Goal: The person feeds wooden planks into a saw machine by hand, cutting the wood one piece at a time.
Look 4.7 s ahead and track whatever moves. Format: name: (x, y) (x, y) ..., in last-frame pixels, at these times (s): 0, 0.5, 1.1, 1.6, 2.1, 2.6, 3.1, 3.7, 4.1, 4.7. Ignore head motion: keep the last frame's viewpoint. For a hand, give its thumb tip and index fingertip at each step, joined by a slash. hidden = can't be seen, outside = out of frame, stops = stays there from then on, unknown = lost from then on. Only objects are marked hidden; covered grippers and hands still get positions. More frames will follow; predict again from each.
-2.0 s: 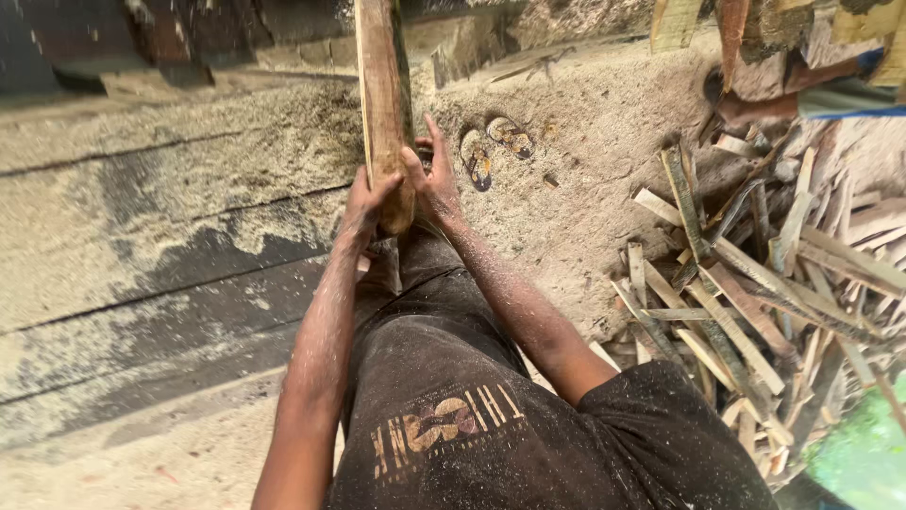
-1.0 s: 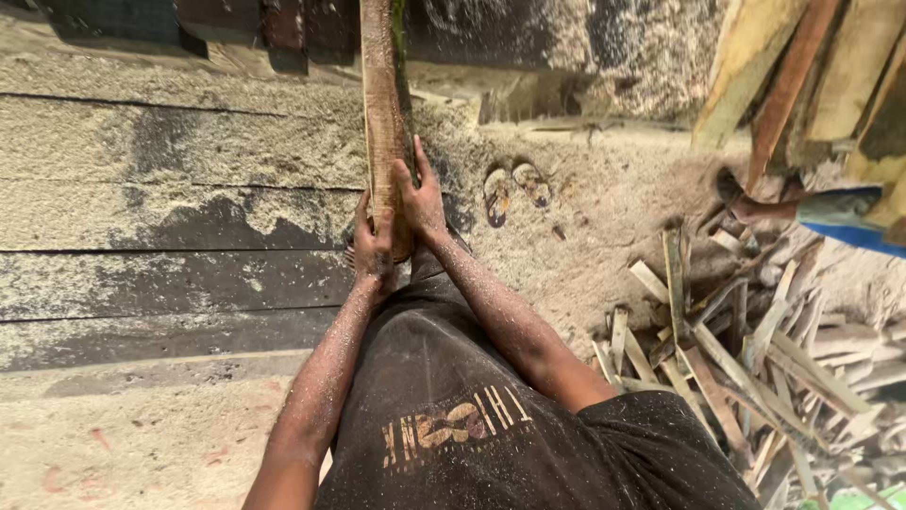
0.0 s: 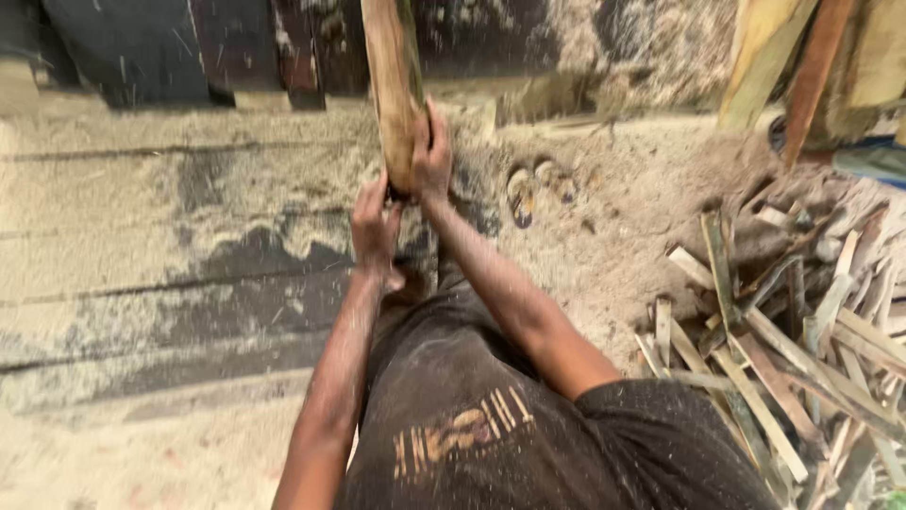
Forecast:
wooden plank with mossy green bark edge: (395, 85) (399, 47) outside outside stops
narrow reddish-brown plank: (815, 74) (815, 74) (815, 74) (832, 106) (849, 141) (711, 202) (513, 243) (352, 253) (346, 245) (372, 219)
left hand: (398, 205)/(384, 176) (402, 176)/(385, 149) (384, 95)/(371, 70) (408, 339)/(392, 325) (441, 270)/(429, 251) (592, 280)/(594, 232) (457, 342)/(439, 287) (400, 341)/(380, 309) (406, 324)/(381, 294) (403, 283)/(376, 263)
right hand: (424, 127)/(432, 105) (434, 96)/(438, 79) (418, 33)/(431, 12) (707, 176)/(687, 173) (772, 171)/(817, 156) (577, 267)/(563, 255) (457, 261)/(468, 238) (357, 285)/(386, 227) (361, 268)/(385, 209) (368, 237)/(410, 199)

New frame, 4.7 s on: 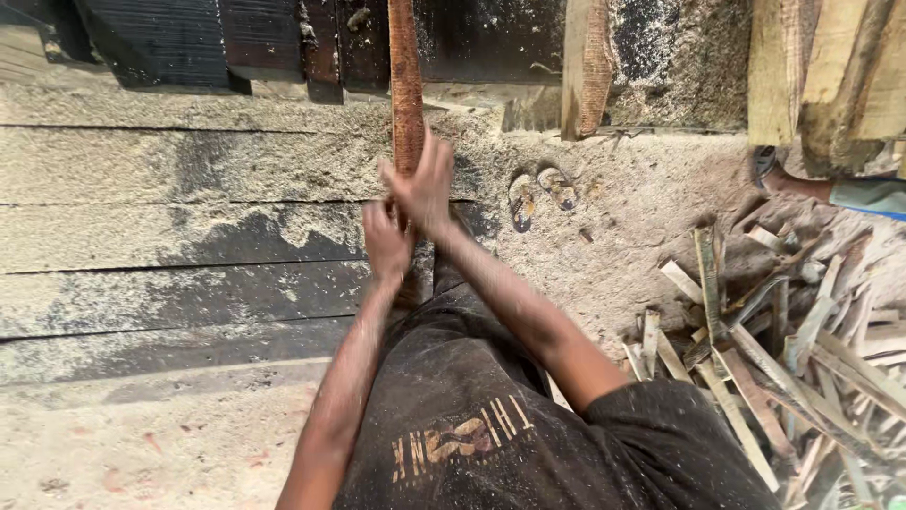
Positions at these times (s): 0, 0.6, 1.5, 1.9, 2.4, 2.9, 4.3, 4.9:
wooden plank with mossy green bark edge: (586, 68) (586, 68) (596, 33) (623, 55) (460, 114) (390, 154) (418, 104) (428, 72)
narrow reddish-brown plank: (406, 99) outside outside outside hidden hidden hidden hidden
left hand: (417, 220)/(391, 198) (421, 118)/(401, 120) (508, 61)/(504, 20) (547, 93)/(557, 70) (436, 216)/(441, 207) (394, 288)/(398, 267) (417, 250)/(407, 221) (417, 183)/(417, 153)
right hand: (387, 164)/(431, 129) (396, 72)/(437, 50) (592, 80)/(638, 36) (626, 133)/(670, 85) (438, 171)/(483, 140) (377, 256)/(417, 200) (439, 185)/(444, 158) (454, 110)/(458, 87)

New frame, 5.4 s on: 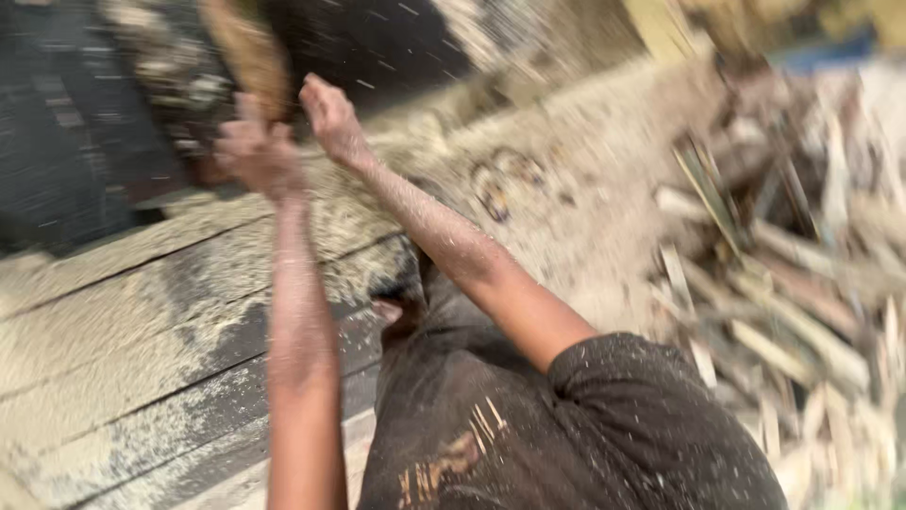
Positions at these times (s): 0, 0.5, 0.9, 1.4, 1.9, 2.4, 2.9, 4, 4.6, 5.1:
wooden plank with mossy green bark edge: (248, 54) (193, 30) (193, 30) hidden hidden hidden hidden hidden hidden hidden
wide tapered yellowish plank with rough edge: (662, 28) (648, 26) (541, 13) (468, 120) (429, 127) (427, 195) (380, 228) (333, 228) (322, 256) (322, 237)
left hand: (284, 117)/(249, 98) (388, 340)/(377, 326) (445, 245)/(435, 232) (447, 240)/(458, 236) (435, 289)/(399, 237) (430, 352)/(395, 319) (411, 382)/(381, 353) (389, 329)/(357, 297) (403, 393)/(358, 360) (394, 370)/(357, 331)
right hand: (319, 94)/(329, 72) (640, 52)/(674, 15) (541, 81)/(555, 82) (489, 204)/(501, 190) (423, 152)/(455, 136) (444, 234)/(428, 229) (385, 280)/(401, 260) (345, 289)/(343, 266) (350, 359)/(372, 286) (343, 337)/(362, 266)

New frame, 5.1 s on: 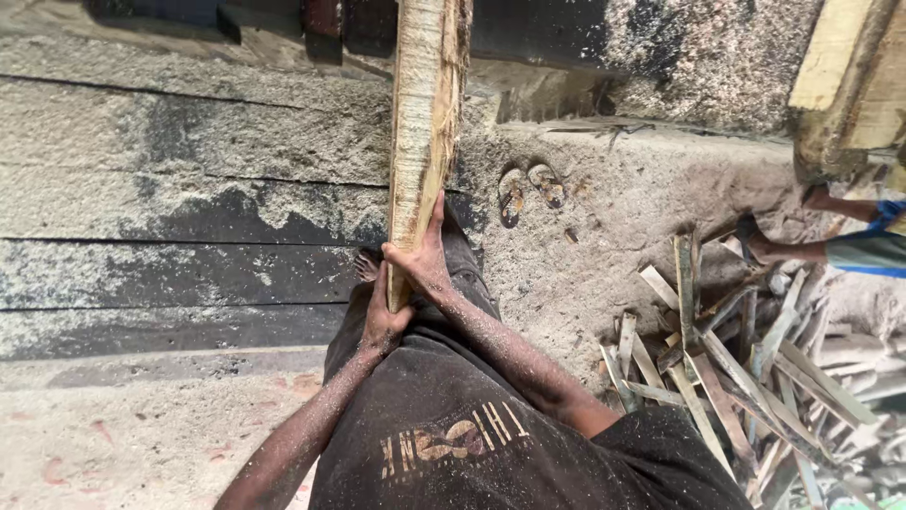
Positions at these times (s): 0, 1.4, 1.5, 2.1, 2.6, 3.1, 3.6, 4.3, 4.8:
wide tapered yellowish plank with rough edge: (426, 142) (430, 46) (433, 53) (449, 20) outside outside outside outside outside
left hand: (408, 311)/(387, 256) (415, 194)/(405, 168) (410, 188)/(404, 168) (430, 166)/(426, 161) (429, 139)/(424, 120) (423, 119)/(412, 117) (431, 75)/(419, 83) (423, 49)/(411, 53) (430, 27)/(423, 29)
right hand: (389, 252)/(443, 192) (384, 169)/(438, 123) (391, 158)/(443, 118) (406, 151)/(457, 104) (408, 90)/(465, 43) (405, 94)/(450, 58) (410, 58)/(455, 22) (414, 27)/(439, 23) (429, 10)/(449, 18)

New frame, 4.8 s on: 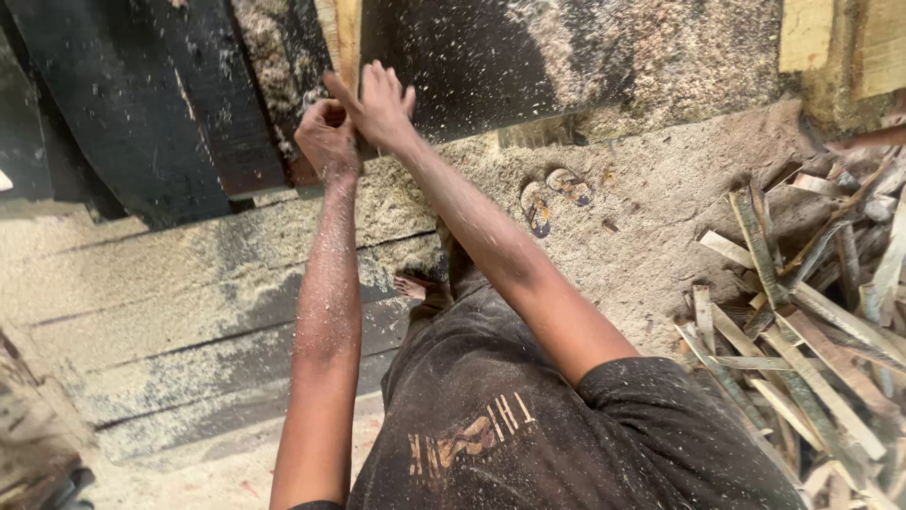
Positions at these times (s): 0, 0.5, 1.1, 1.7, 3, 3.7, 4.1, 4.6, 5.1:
wide tapered yellowish plank with rough edge: (340, 35) outside outside outside outside outside outside (448, 45) (413, 137)
thin pale plank with dark bark edge: (807, 34) (814, 58) (821, 79) (534, 159) (300, 177) (308, 143) (309, 86) (271, 81) (271, 81)
left hand: (348, 98)/(343, 102) (355, 76)/(342, 75) (441, 311)/(435, 301) (495, 244)/(484, 221) (354, 287)/(334, 266) (327, 248)/(326, 247) (313, 162)/(312, 173) (326, 148)/(314, 140) (390, 275)/(376, 238)
right hand: (338, 87)/(370, 77) (554, 241)/(554, 233) (776, 69)/(776, 71) (490, 255)/(494, 237) (289, 213)/(318, 171) (306, 203)/(330, 166) (291, 118)/(317, 85) (428, 91)/(454, 51) (382, 306)/(413, 263)

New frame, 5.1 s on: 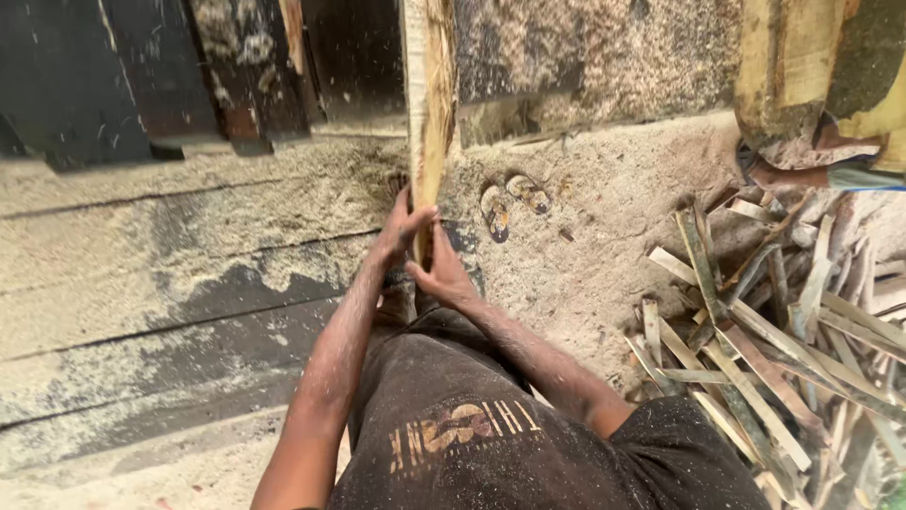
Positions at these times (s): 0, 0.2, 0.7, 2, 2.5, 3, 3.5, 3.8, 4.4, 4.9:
wide tapered yellowish plank with rough edge: (430, 111) (419, 165) (383, 209) (365, 216) (360, 184) (351, 161) (348, 149) (350, 129) (348, 96) (338, 15)
left hand: (433, 210)/(408, 184) (401, 270)/(385, 238) (395, 382)/(370, 344) (369, 344)/(373, 336) (355, 273)/(357, 274) (345, 212)/(339, 221) (353, 260)/(360, 262) (356, 230)/(360, 232) (358, 177)/(367, 195) (346, 321)/(344, 318)
right hand: (413, 249)/(445, 211) (394, 239)/(438, 201) (362, 344)/(387, 289) (368, 284)/(380, 276) (364, 192)/(388, 183) (362, 127)/(381, 117) (374, 183)/(376, 173) (380, 153)/(379, 138) (376, 73)/(375, 57) (435, 112)/(429, 100)

